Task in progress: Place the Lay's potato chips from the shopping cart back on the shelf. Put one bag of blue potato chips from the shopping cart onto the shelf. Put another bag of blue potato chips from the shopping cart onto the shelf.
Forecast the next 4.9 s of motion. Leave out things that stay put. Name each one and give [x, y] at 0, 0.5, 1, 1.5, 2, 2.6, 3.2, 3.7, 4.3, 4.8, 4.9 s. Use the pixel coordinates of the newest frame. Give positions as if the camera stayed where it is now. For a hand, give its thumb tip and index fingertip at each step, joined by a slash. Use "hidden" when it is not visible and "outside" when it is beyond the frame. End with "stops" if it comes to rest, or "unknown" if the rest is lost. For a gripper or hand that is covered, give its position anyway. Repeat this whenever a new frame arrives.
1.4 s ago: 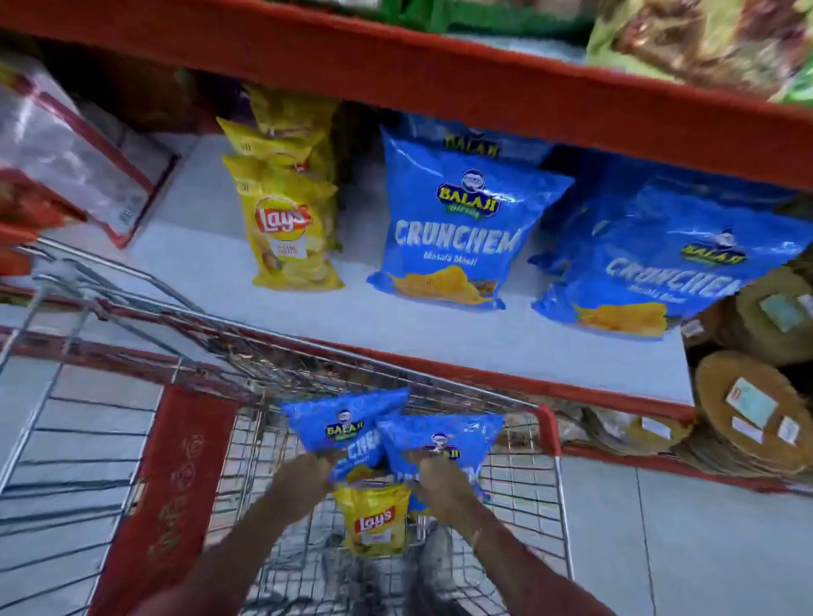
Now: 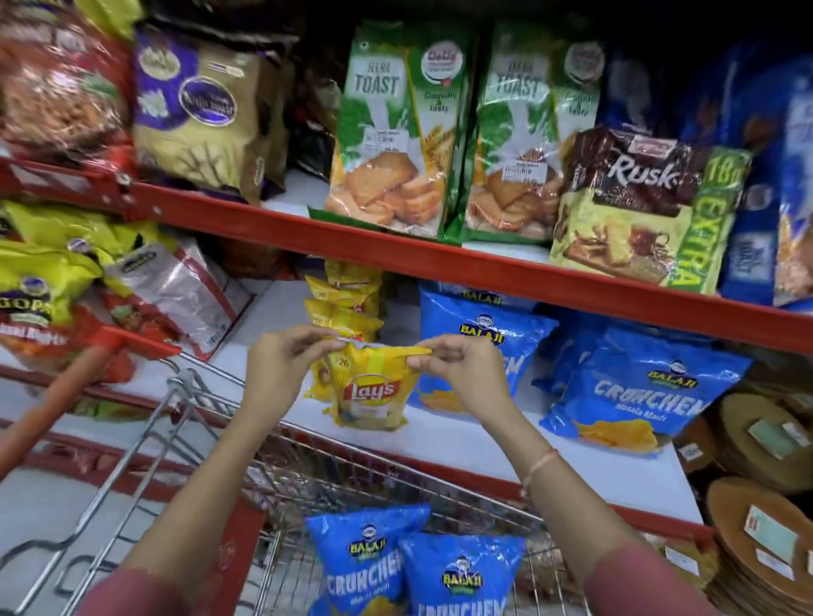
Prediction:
blue Balaji Crunchem chips bag: [362, 565] [362, 565] [361, 564] [365, 531] [465, 454] [501, 418] stops
blue Balaji Crunchem chips bag: [460, 584] [460, 584] [460, 584] [460, 584] [460, 584] [460, 584] [458, 583] outside [620, 516] [711, 460] [704, 458]
left hand: [337, 344]/[339, 342] [313, 388]/[305, 371] [323, 533]/[319, 520] [308, 511]/[322, 506] [408, 385]/[411, 379] [458, 370]/[450, 340] [418, 543]/[411, 507] [414, 575]/[422, 566] [542, 452]/[579, 436] [662, 390]/[674, 382] [655, 392]/[661, 391]
right hand: [412, 364]/[416, 352] [407, 381]/[414, 362] [420, 572]/[405, 523] [448, 548]/[424, 509] [562, 407]/[552, 396] [577, 383]/[578, 363] [514, 583]/[497, 537] [522, 589]/[518, 585] [736, 559]/[724, 516] outside outside/[804, 435]

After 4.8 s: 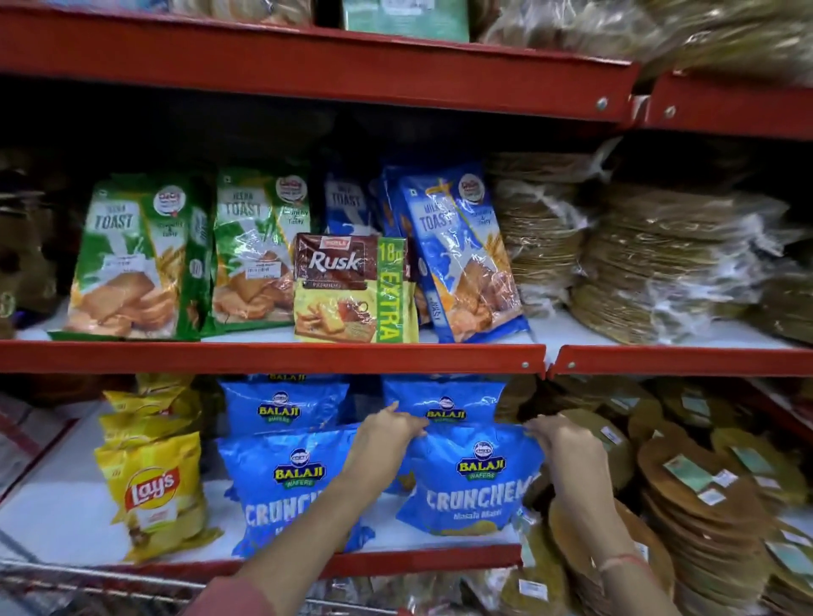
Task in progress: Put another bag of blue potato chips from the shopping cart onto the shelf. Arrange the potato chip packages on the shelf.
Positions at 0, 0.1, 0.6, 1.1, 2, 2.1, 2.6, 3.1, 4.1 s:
yellow Lay's chips bag: [154, 495] [154, 495] [154, 495] [159, 496] [115, 499] stops
blue Balaji Crunchem chips bag: [290, 489] [290, 489] [290, 489] [290, 489] [290, 489] [290, 489] [250, 494] stops
blue Balaji Crunchem chips bag: [471, 480] [474, 480] [486, 485] [486, 485] [486, 485] [486, 485] [486, 485] [486, 485] [445, 488]
left hand: [410, 428]/[425, 418] [413, 431]/[424, 429] [338, 433]/[338, 406] [93, 480]/[118, 438] [199, 450]/[203, 409] [226, 437]/[234, 409] [192, 426]/[215, 417] [300, 443]/[299, 397] [379, 474]/[382, 448]
right hand: [537, 450]/[527, 439] [533, 444]/[525, 438] [380, 438]/[401, 404] [183, 426]/[188, 399] [257, 440]/[277, 393] [312, 432]/[320, 399] [359, 442]/[331, 422] [378, 441]/[404, 392] [486, 431]/[489, 417]

